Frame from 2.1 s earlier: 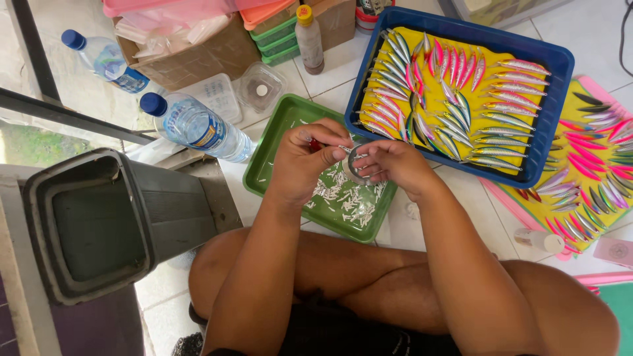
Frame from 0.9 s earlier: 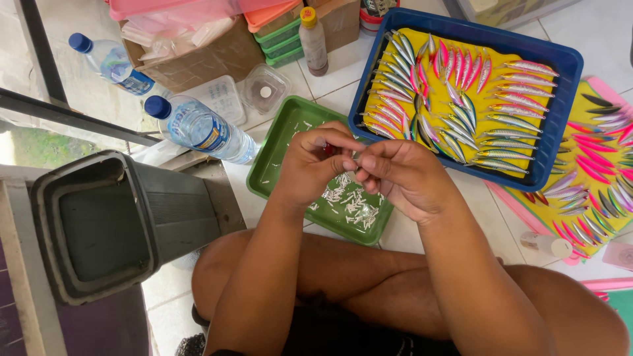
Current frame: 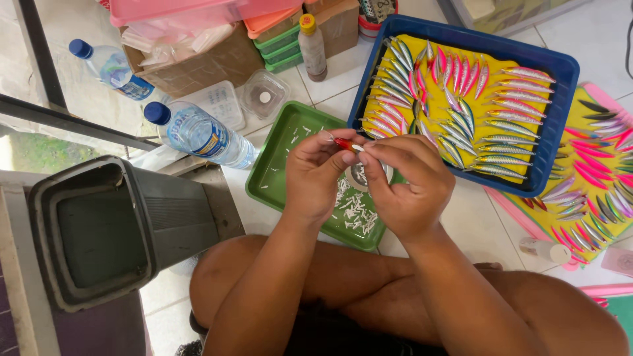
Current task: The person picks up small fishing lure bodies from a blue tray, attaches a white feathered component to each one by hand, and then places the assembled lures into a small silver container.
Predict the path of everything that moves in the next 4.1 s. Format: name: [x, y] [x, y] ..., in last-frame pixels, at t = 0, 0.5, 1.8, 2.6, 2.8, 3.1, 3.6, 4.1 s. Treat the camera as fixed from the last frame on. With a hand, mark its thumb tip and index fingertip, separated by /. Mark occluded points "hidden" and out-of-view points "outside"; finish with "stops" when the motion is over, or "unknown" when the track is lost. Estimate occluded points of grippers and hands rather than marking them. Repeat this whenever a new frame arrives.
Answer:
red-headed dark fishing lure: [347, 145] [349, 144] [350, 140] [347, 143] [346, 145] [340, 147] [343, 157] [347, 158]
small white strip: [358, 147] [356, 146] [357, 144] [354, 149] [352, 151] [347, 153] [344, 159] [347, 160]
right hand: [363, 147]/[365, 148] [364, 144]/[362, 146] [365, 142]/[363, 145] [358, 150]/[357, 150] [355, 151]/[357, 152] [351, 155]/[351, 154] [350, 162]/[349, 149] [350, 164]/[354, 150]

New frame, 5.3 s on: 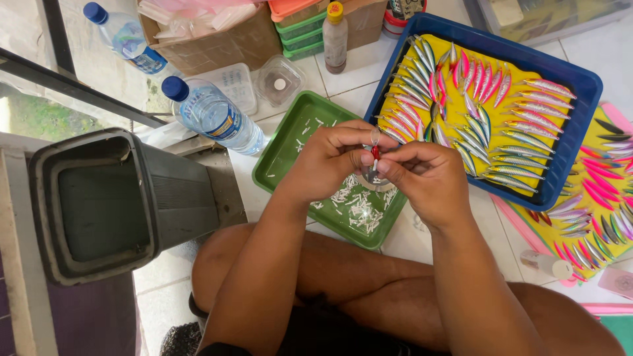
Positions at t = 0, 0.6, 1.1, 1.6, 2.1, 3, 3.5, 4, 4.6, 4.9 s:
red-headed dark fishing lure: [375, 158] [374, 156] [371, 153] [368, 148] [371, 151] [462, 76] [464, 69] hidden hidden hidden
left hand: [380, 155]/[391, 138] [380, 154]/[388, 139] [376, 150]/[384, 135] [380, 141]/[388, 133] [378, 160]/[383, 129] [387, 192]/[384, 163] [390, 189]/[386, 154] [389, 189]/[384, 159] stops
right hand: [377, 166]/[384, 157] [376, 164]/[383, 157] [374, 165]/[380, 150] [383, 150]/[389, 141] [389, 148]/[385, 144] [458, 73]/[459, 70] [467, 66]/[464, 59] [452, 67]/[456, 63] stops

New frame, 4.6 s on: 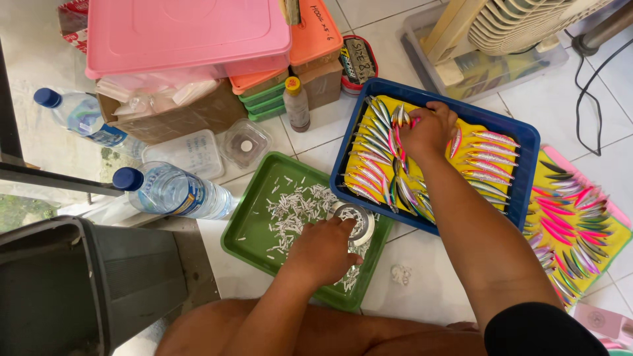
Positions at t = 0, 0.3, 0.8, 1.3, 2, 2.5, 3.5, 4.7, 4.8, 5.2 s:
bright pink fishing lure: hidden hidden hidden hidden [423, 139] [430, 138] [327, 214] [322, 233] [323, 231] [322, 261]
left hand: [359, 257]/[351, 224] [358, 256]/[351, 223] [358, 258]/[352, 225] [359, 259]/[353, 226] [360, 259]/[355, 227] [360, 260]/[354, 226] [332, 218]/[333, 207] [335, 234]/[332, 227] [336, 232]/[330, 226] [365, 264]/[361, 241]
right hand: [406, 127]/[411, 117] [406, 127]/[413, 121] [412, 127]/[417, 120] [421, 119]/[422, 111] [416, 142]/[420, 133] [425, 140]/[429, 138] [358, 277]/[355, 270] [321, 273]/[323, 273] [329, 259]/[327, 260] [368, 245]/[368, 245]

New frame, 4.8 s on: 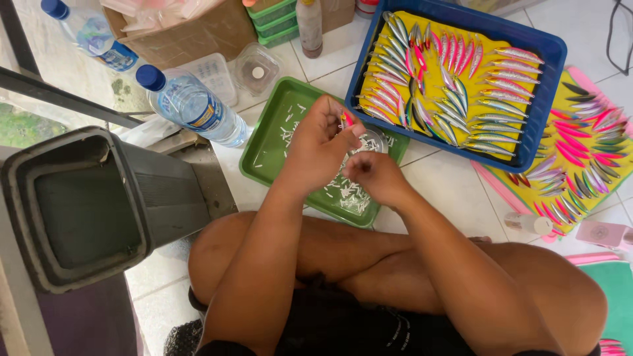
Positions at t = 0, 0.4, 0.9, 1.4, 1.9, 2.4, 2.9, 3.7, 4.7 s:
bright pink fishing lure: [347, 120] [347, 138] [344, 140] [347, 141] [349, 144] [314, 124] [323, 128] stops
left hand: [358, 128]/[352, 122] [388, 149]/[384, 127] [387, 145]/[385, 136] [386, 153]/[383, 146] [385, 153]/[382, 147] [355, 121]/[350, 116] [364, 127]/[359, 120] stops
right hand: [346, 174]/[344, 174] [390, 135]/[390, 138] [384, 141]/[386, 147] [389, 141]/[383, 145] [389, 146]/[388, 152] [375, 148]/[373, 143] [367, 157]/[365, 159] [367, 155]/[362, 154] [369, 156]/[367, 144]

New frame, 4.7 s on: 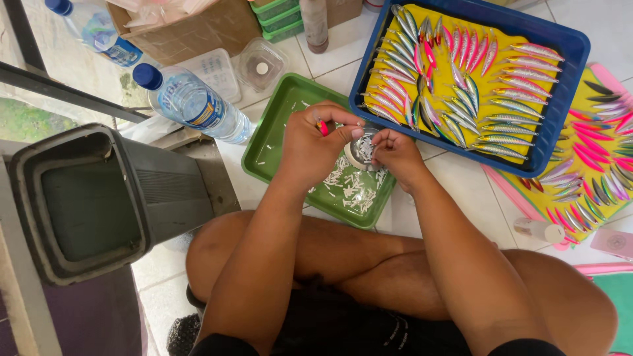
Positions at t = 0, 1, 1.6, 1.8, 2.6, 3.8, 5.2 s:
bright pink fishing lure: [323, 129] [325, 129] [324, 129] [329, 132] [333, 125] [358, 121] [362, 116]
small white strip: hidden hidden [361, 135] [365, 139] [366, 141] [364, 126] [364, 121]
left hand: [365, 127]/[362, 121] [367, 131]/[362, 123] [371, 139]/[366, 128] [373, 144]/[368, 134] [369, 142]/[371, 110] [354, 122]/[354, 102] [361, 121]/[363, 99]
right hand: [374, 155]/[372, 143] [371, 156]/[367, 142] [377, 131]/[366, 130] [377, 135]/[368, 139] [372, 145]/[368, 141] [365, 126]/[371, 132] [367, 122]/[371, 127]

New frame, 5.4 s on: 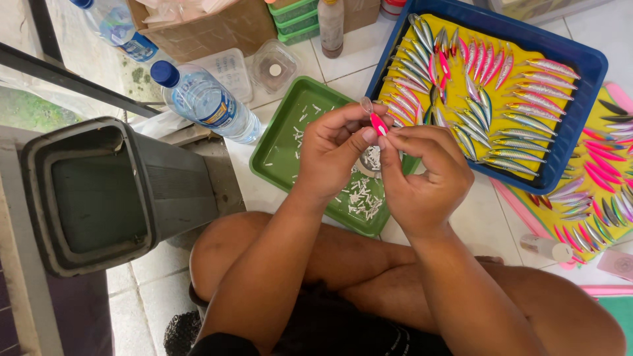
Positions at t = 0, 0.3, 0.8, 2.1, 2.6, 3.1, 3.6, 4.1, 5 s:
bright pink fishing lure: [380, 126] [380, 126] [379, 125] [371, 130] [379, 140] stops
small white strip: [382, 131] [382, 131] [382, 130] [373, 129] [381, 139] [382, 138] [380, 139] stops

